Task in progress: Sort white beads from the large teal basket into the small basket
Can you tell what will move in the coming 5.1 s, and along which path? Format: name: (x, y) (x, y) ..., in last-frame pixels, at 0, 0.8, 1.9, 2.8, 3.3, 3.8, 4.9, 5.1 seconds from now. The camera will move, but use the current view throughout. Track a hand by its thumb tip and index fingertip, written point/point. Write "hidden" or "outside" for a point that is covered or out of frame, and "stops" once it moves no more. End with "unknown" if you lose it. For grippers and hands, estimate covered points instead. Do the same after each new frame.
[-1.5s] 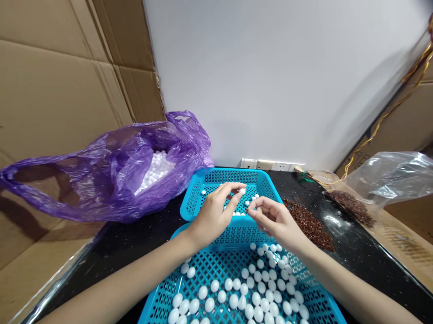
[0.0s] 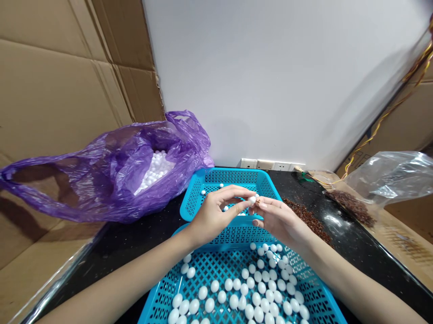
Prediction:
white bead: hidden hidden hidden hidden hidden (246, 271) (254, 228) (240, 203)
left hand: (251, 204)/(256, 198) (252, 204)/(257, 199) (249, 203)/(253, 195) (236, 283)/(239, 281) (244, 277)/(252, 285) (243, 275)/(250, 273) (254, 232)/(256, 231) (240, 206)/(242, 205)
right hand: (259, 204)/(254, 205) (262, 200)/(259, 202) (257, 200)/(255, 206) (251, 259)/(246, 260) (253, 261)/(251, 265) (253, 256)/(247, 264) (253, 259)/(249, 265) (247, 259)/(247, 264)

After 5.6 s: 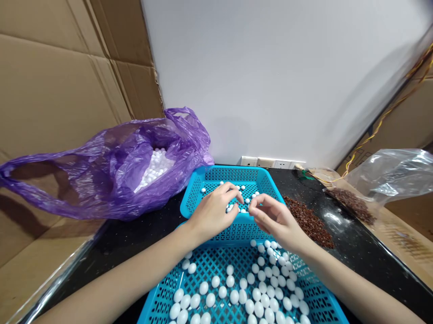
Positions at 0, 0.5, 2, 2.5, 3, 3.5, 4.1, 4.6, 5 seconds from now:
white bead: (230, 282) (230, 287) (250, 195) (253, 200) (253, 202) (254, 205) (258, 209) hidden hidden
left hand: (235, 204)/(242, 205) (230, 284)/(240, 279) (251, 200)/(252, 193) (253, 204)/(256, 199) (254, 207)/(255, 202) (255, 209)/(255, 204) (257, 214)/(258, 208) (235, 194)/(240, 195) (240, 202)/(245, 201)
right hand: (253, 210)/(253, 213) (267, 192)/(266, 196) (265, 193)/(258, 196) (261, 197)/(255, 200) (261, 199)/(256, 203) (261, 201)/(261, 199) (264, 204)/(263, 199) (249, 216)/(253, 218) (257, 246)/(246, 248)

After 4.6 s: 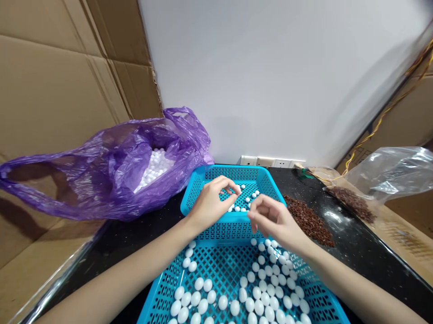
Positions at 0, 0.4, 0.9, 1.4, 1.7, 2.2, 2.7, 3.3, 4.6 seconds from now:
white bead: hidden hidden hidden hidden (238, 274) (249, 222) (252, 201) stops
left hand: (235, 194)/(240, 194) (240, 201)/(245, 201) (239, 293)/(254, 288) (234, 288)/(237, 285) (236, 283)/(236, 275) (250, 225)/(253, 222) (252, 206)/(251, 200) (253, 209)/(248, 199) (253, 209)/(244, 204)
right hand: (249, 216)/(253, 217) (257, 245)/(246, 248) (256, 254)/(257, 250) (262, 258)/(261, 257) (259, 254)/(258, 257) (247, 216)/(249, 221) (262, 197)/(258, 200) (260, 197)/(256, 200) (257, 200)/(258, 203)

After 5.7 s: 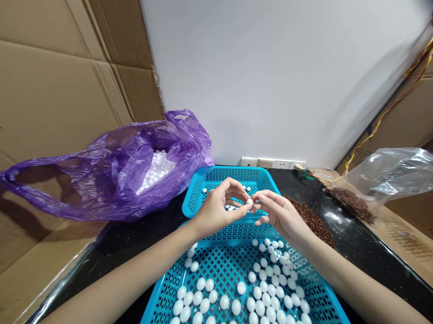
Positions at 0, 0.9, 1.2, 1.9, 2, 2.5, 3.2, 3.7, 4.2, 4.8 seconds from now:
white bead: (249, 202) (242, 194) hidden hidden hidden hidden hidden hidden hidden hidden
white bead: (242, 288) (242, 288) (242, 288) (242, 288) (238, 290) (237, 275) hidden hidden hidden hidden
left hand: (252, 206)/(244, 195) (243, 197)/(237, 192) (240, 201)/(243, 199) (240, 294)/(253, 293) (239, 298)/(250, 298) (231, 284)/(238, 276) (244, 296)/(262, 286) (243, 292)/(259, 289) (243, 279)/(255, 279) (245, 299)/(255, 303)
right hand: (260, 196)/(254, 201) (261, 194)/(259, 197) (254, 204)/(256, 203) (258, 249)/(254, 250) (259, 254)/(257, 253) (262, 255)/(260, 256) (269, 251)/(267, 255) (271, 253)/(268, 260) (264, 249)/(261, 254) (254, 247)/(254, 250)

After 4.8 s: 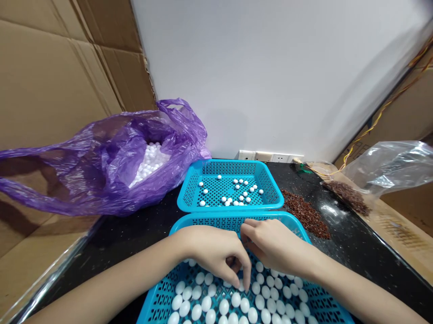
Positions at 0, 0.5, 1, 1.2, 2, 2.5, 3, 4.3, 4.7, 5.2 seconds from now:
white bead: (241, 285) (257, 264) (252, 202) (252, 204) (253, 205) (253, 206) (252, 207) (249, 198) (251, 201) (246, 192)
left hand: (240, 292)/(250, 295) (254, 272)/(263, 268) (251, 208)/(248, 204) (250, 209)/(247, 205) (249, 212)/(250, 207) (249, 213)/(250, 207) (250, 213)/(250, 209) (250, 201)/(245, 201) (252, 203)/(250, 202) (245, 196)/(243, 194)
right hand: (250, 240)/(250, 243) (252, 203)/(253, 205) (265, 196)/(263, 199) (264, 198)/(262, 201) (262, 201)/(263, 200) (259, 203)/(263, 199) (255, 206)/(264, 201) (252, 209)/(249, 193) (256, 206)/(252, 200) (258, 203)/(258, 182)

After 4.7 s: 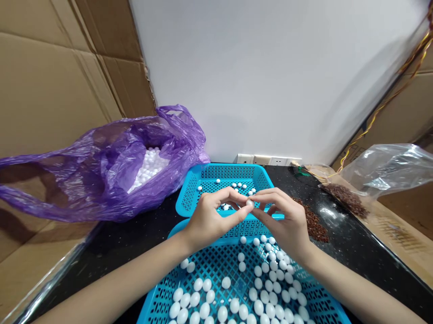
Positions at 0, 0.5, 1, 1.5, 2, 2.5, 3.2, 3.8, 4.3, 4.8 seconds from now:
white bead: (249, 205) (244, 197) hidden hidden hidden hidden hidden hidden hidden hidden
handful of small brown pieces: hidden hidden (308, 217) (301, 211) (298, 208) (298, 203) hidden hidden hidden hidden
left hand: (250, 207)/(248, 206) (243, 200)/(242, 198) (247, 266)/(258, 256) (245, 271)/(254, 261) (246, 270)/(253, 264) (247, 270)/(253, 266) (206, 195)/(226, 215) (210, 203)/(227, 224) (253, 265)/(237, 272) (241, 284)/(250, 277)
right hand: (253, 210)/(249, 204) (255, 207)/(255, 187) (265, 196)/(264, 185) (292, 211)/(287, 198) (290, 211)/(292, 212) (293, 197)/(298, 206) (223, 228)/(229, 238) (201, 258)/(203, 250) (241, 257)/(252, 258) (247, 253)/(239, 253)

